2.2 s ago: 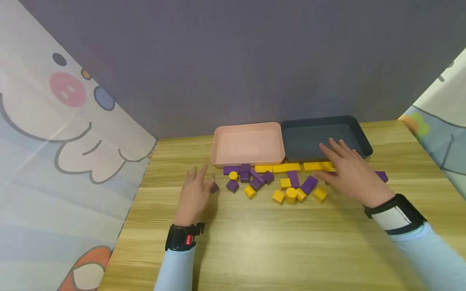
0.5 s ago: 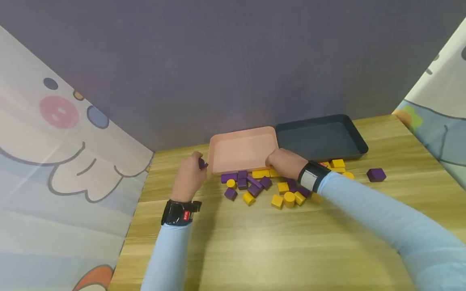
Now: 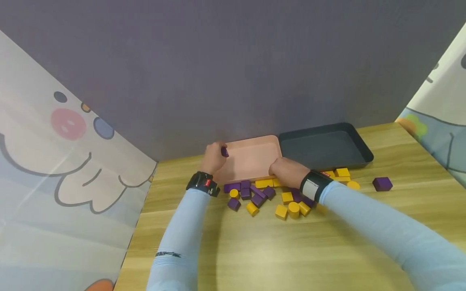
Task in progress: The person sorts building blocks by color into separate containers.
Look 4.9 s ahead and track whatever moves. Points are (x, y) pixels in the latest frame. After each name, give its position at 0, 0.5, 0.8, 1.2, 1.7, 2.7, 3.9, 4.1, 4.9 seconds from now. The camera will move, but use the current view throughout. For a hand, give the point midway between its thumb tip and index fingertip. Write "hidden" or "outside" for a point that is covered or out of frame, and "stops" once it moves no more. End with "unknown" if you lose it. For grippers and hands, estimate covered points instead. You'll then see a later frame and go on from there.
purple cube: (234, 205) (234, 205) (234, 205) (234, 205) (234, 205) (233, 204) (232, 154) (237, 154) (242, 156)
left hand: (224, 152) (229, 157) (229, 158) (219, 152) (223, 182) (232, 201) (232, 155) (237, 154) (243, 156)

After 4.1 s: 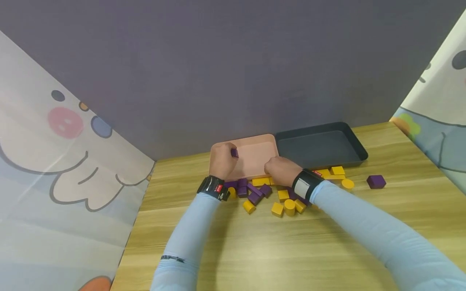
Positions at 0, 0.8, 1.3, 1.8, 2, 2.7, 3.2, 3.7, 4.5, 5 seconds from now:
left hand: (234, 153) (240, 155) (241, 155) (237, 155) (238, 153) (258, 172) (269, 194) (272, 195) (264, 201) (258, 186)

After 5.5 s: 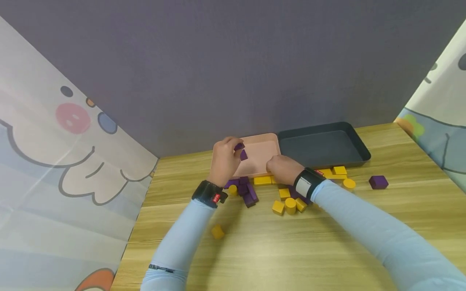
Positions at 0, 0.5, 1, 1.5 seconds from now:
purple cube: (239, 146) (232, 153) (250, 155) (257, 158)
left hand: (241, 146) (236, 152) (253, 155) (257, 153)

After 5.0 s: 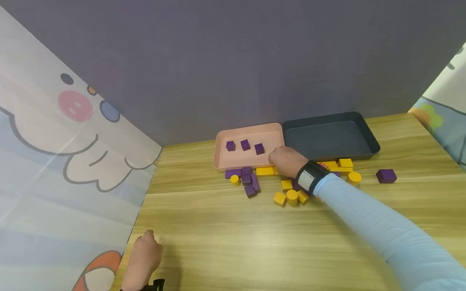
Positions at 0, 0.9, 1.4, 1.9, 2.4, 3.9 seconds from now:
small yellow cylinder: hidden hidden hidden (255, 156) (269, 182) (270, 188)
left hand: (148, 246) (207, 173) (244, 153) (259, 159) (275, 189) (256, 188)

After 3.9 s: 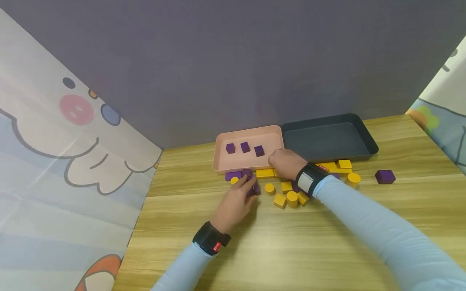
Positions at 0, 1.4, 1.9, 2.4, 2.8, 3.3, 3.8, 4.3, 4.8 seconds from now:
purple cube: (256, 190) (244, 205) (231, 151) (237, 154) stops
flat purple rectangular block: (233, 175) (233, 175) (233, 175) (233, 175) (233, 175) (233, 175) (233, 175) (236, 174) (228, 184)
left hand: (256, 189) (248, 208) (233, 153) (238, 157) (238, 156) (228, 155) (225, 180) (233, 181) (226, 192)

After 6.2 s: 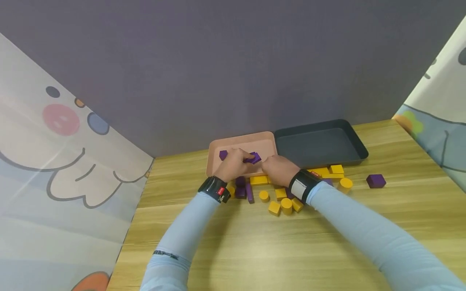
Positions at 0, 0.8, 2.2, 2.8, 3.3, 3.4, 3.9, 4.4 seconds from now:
purple cube: (376, 181) (376, 181) (376, 181) (376, 181) (377, 178) (375, 173) (312, 145) (264, 154)
left hand: (256, 164) (253, 168) (205, 166) stops
right hand: (268, 177) (268, 177) (367, 152) (374, 179) (382, 182) (380, 178) (313, 147) (265, 159)

